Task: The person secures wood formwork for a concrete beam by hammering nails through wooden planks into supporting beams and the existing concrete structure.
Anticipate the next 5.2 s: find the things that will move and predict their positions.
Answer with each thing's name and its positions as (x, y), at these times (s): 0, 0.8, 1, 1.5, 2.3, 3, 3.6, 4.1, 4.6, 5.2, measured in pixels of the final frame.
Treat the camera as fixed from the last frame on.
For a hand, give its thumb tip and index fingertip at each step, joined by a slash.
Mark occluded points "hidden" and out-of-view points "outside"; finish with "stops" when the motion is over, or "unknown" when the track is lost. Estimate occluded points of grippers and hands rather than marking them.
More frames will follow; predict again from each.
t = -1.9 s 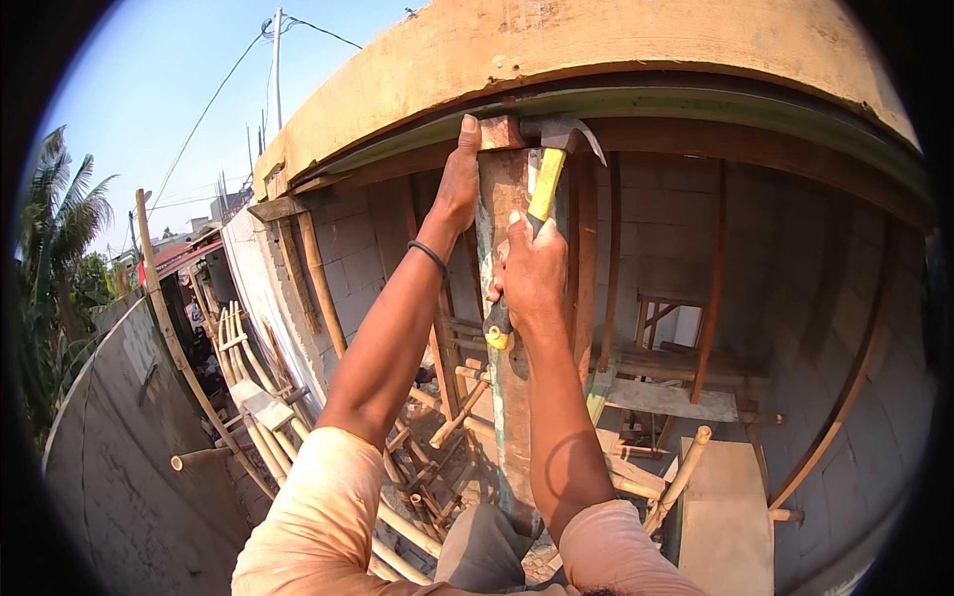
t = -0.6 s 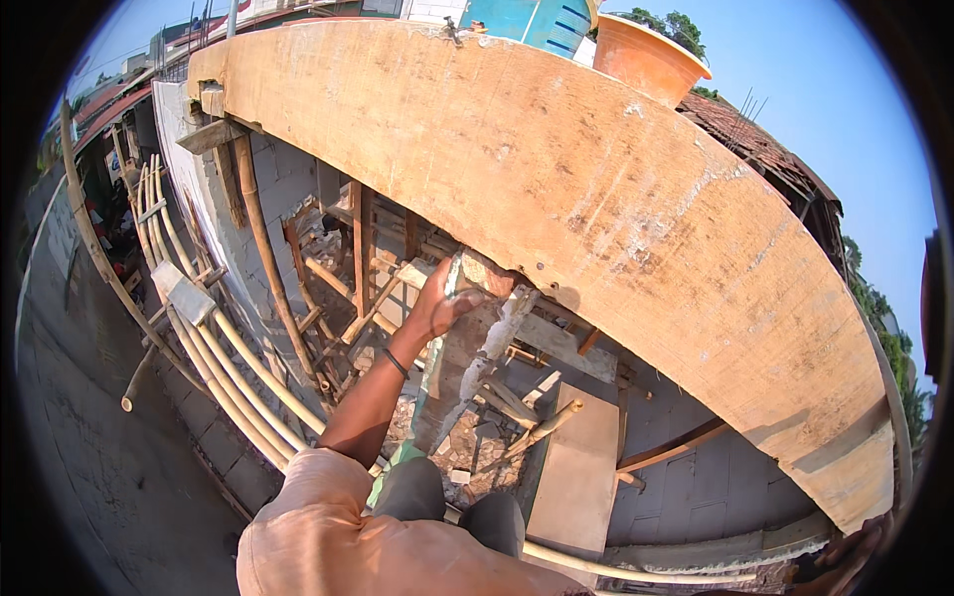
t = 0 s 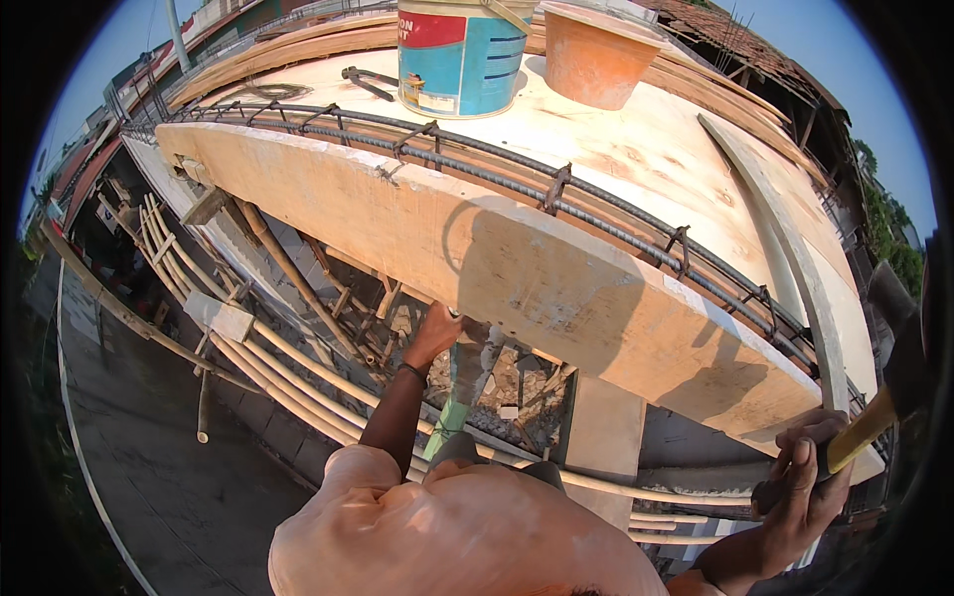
yellow-handled claw hammer: (862, 428) (810, 310) (808, 321) (811, 338) (754, 242) (721, 220) outside outside outside outside
blue and red paint bucket of nails: (459, 57) hidden hidden hidden hidden (430, 39) (455, 13) (431, 34) (402, 38) (443, 28)
left hand: (472, 319)/(462, 305) (324, 125)/(337, 114) (326, 136)/(338, 129) (322, 134)/(339, 129) (350, 151)/(340, 154) outside/(467, 2) (414, 71)/(421, 55) (419, 47)/(422, 44) (453, 72)/(456, 76) (458, 47)/(466, 36)
right hand: (805, 440)/(799, 436) (773, 324)/(772, 310) (782, 332)/(778, 315) (780, 330)/(787, 326) (708, 237)/(727, 242) (692, 249)/(709, 255) (528, 3)/(571, 26) (502, 19)/(530, 21) (473, 22)/(506, 19) (517, 21)/(545, 30)

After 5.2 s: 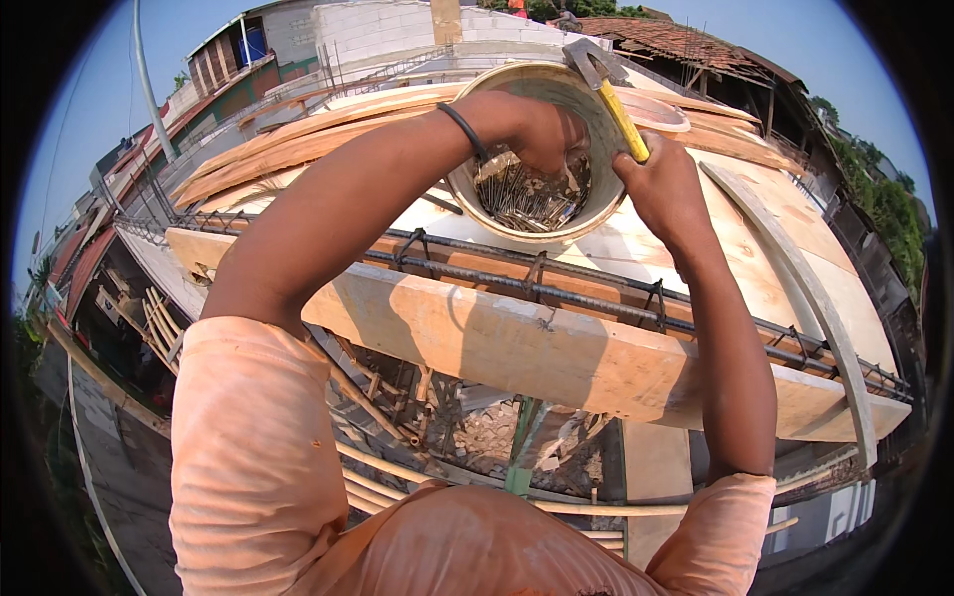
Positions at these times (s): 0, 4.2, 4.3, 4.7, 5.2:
yellow-handled claw hammer: (623, 122) hidden (721, 464) (711, 423) (623, 490)
left hand: (551, 172)/(553, 159) (558, 419)/(554, 410) (571, 431)/(566, 426) (555, 417)/(550, 416) (527, 384)/(524, 375)

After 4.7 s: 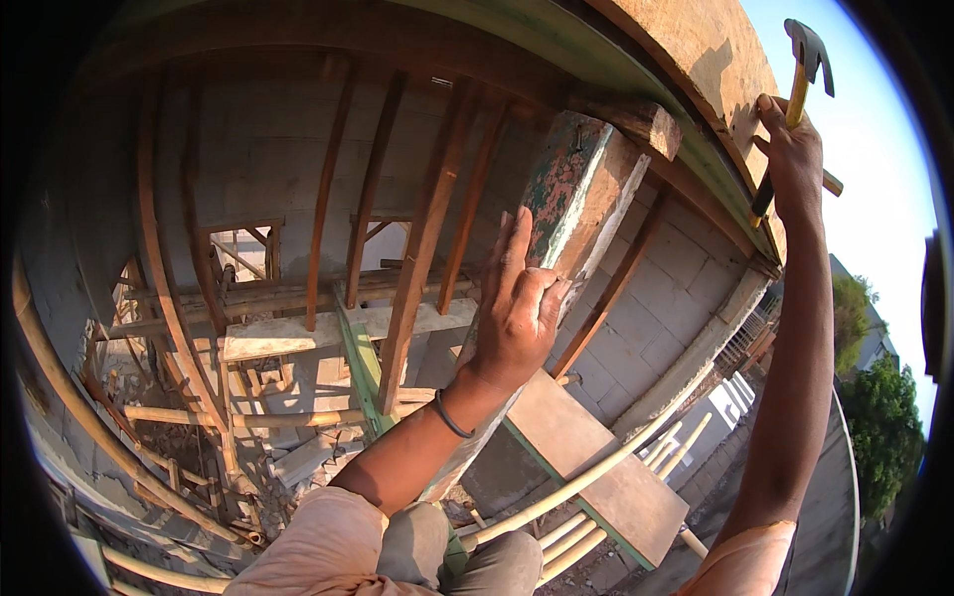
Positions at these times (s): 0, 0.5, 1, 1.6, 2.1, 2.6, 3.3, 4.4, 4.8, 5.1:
yellow-handled claw hammer: (793, 112) (816, 199) (743, 316) (675, 302) (671, 300) (647, 213) (641, 243) (618, 260) (672, 208) (708, 195)
small metal nail: hidden (573, 119) (611, 114) (612, 107) (623, 108) hidden hidden hidden hidden hidden
left hand: (557, 283)/(550, 284) (575, 118)/(558, 108) (616, 121)/(610, 113) (613, 115)/(600, 109) (621, 117)/(611, 107) (620, 120)/(611, 111) (613, 122)/(603, 122) (401, 49)/(370, 34) (568, 322)/(512, 229) (552, 308)/(503, 238)
right hand: (764, 96)/(761, 104) (789, 183)/(781, 205) (722, 325)/(713, 304) (659, 330)/(673, 307) (655, 323)/(669, 302) (650, 244)/(670, 221) (656, 266)/(673, 244) (637, 278)/(660, 268) (656, 236)/(680, 236) (682, 221)/(697, 232)

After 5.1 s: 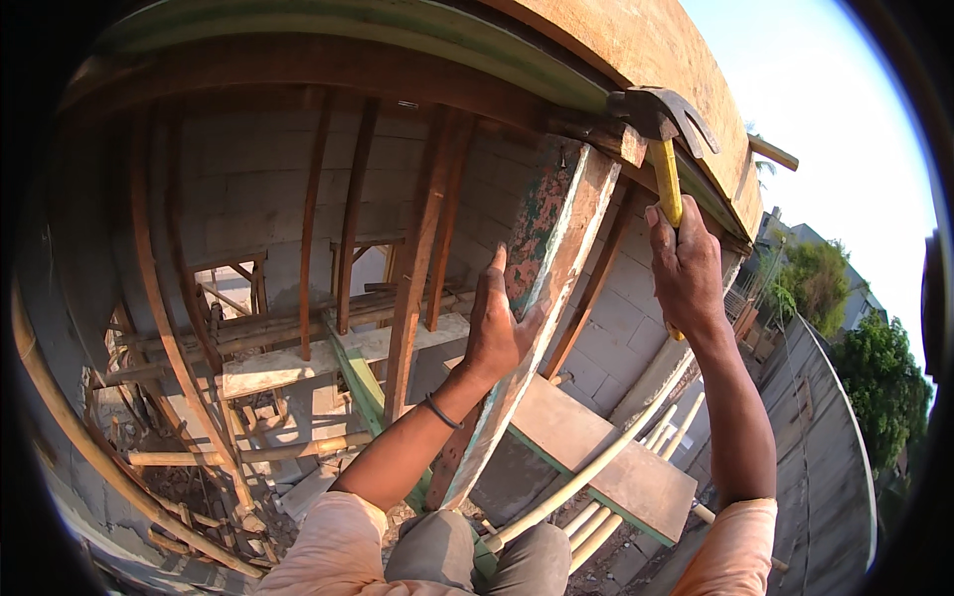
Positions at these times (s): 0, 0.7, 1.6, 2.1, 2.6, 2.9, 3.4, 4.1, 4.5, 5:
yellow-handled claw hammer: (668, 191) (587, 271) (603, 225) (587, 263) (581, 299) (564, 293) (581, 319) (534, 353) (532, 358) (628, 186)
right hand: (649, 215)/(663, 222) (612, 276)/(634, 251) (632, 261)/(666, 260) (615, 293)/(652, 277) (601, 311)/(646, 283) (595, 316)/(638, 291) (610, 320)/(650, 288) (594, 315)/(639, 284) (577, 351)/(622, 311) (648, 229)/(687, 238)

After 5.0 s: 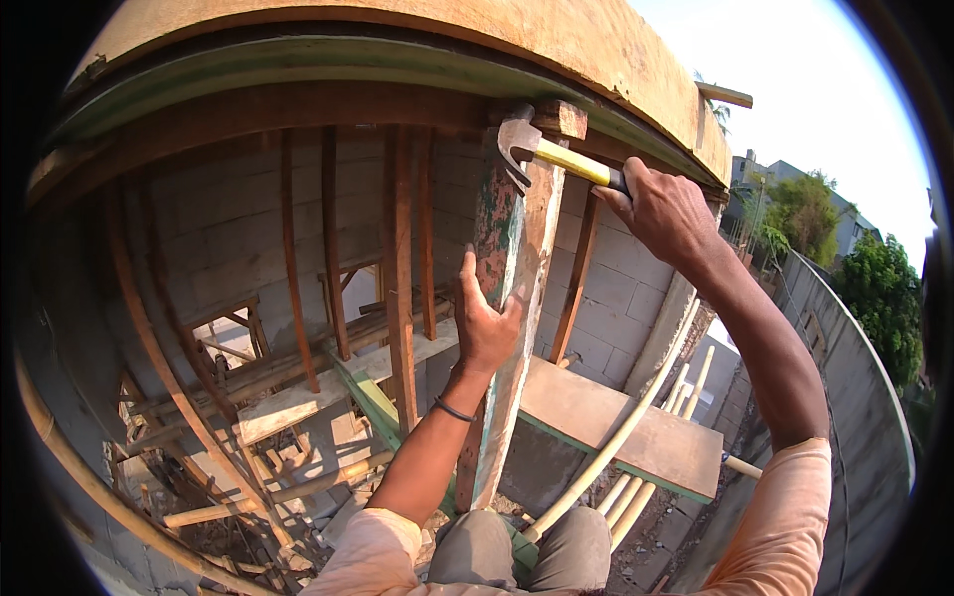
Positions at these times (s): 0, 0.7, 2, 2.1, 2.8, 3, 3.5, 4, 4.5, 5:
yellow-handled claw hammer: (571, 161) (568, 158) (608, 452) (610, 442) (697, 34) (688, 36) (667, 41) (649, 46) (640, 31) (668, 29)
right hand: (599, 198)/(640, 199) (590, 202)/(632, 210) (614, 441)/(593, 459) (606, 444)/(590, 462) (675, 37)/(673, 61) (660, 13)/(662, 33) (651, 102)/(650, 101) (640, 58)/(640, 66) (627, 34)/(634, 50) (648, 26)/(655, 34)

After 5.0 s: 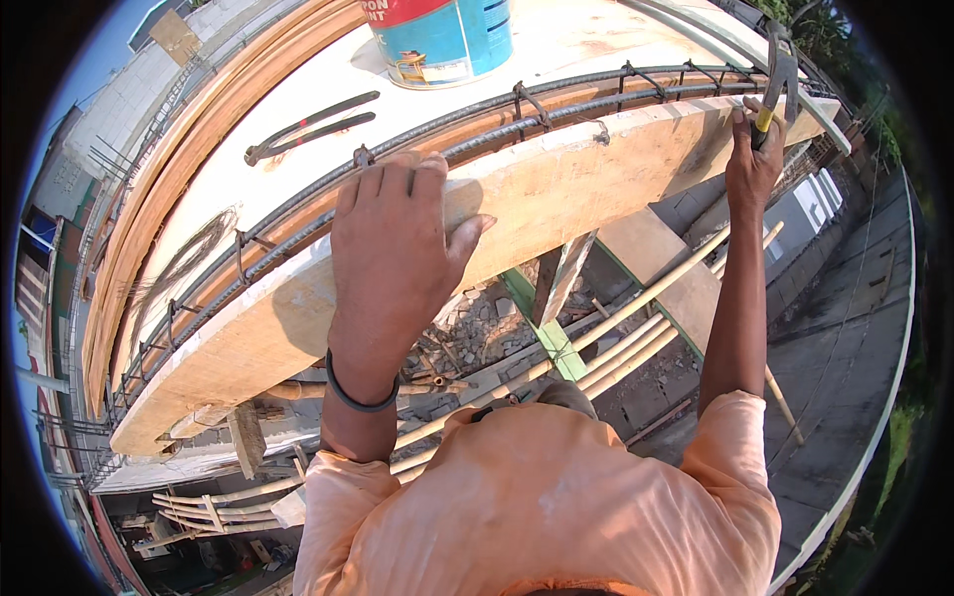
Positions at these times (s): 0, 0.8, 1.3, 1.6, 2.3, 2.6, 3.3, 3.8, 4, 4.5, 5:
yellow-handled claw hammer: (765, 116) (588, 252) (639, 294) (646, 459) (821, 155) (808, 121) (774, 58) (767, 65) (762, 70) (741, 215) (742, 340)
left hand: (473, 222)/(438, 159) (489, 212)/(433, 152) (476, 207)/(438, 148) (475, 213)/(433, 150) (475, 173)/(424, 125) (733, 112)/(710, 67) (707, 120)/(666, 78) (690, 127)/(663, 85) (702, 121)/(664, 89) (767, 73)/(739, 60) (776, 85)/(755, 79)
right hand: (739, 109)/(749, 106) (612, 213)/(600, 213) (623, 297)/(622, 309) (622, 459)/(627, 464) (812, 145)/(809, 149) (776, 75)/(774, 76) (770, 76)/(769, 76) (770, 84)/(771, 85) (767, 95)/(770, 87) (747, 229)/(750, 220) (736, 340)/(736, 349)

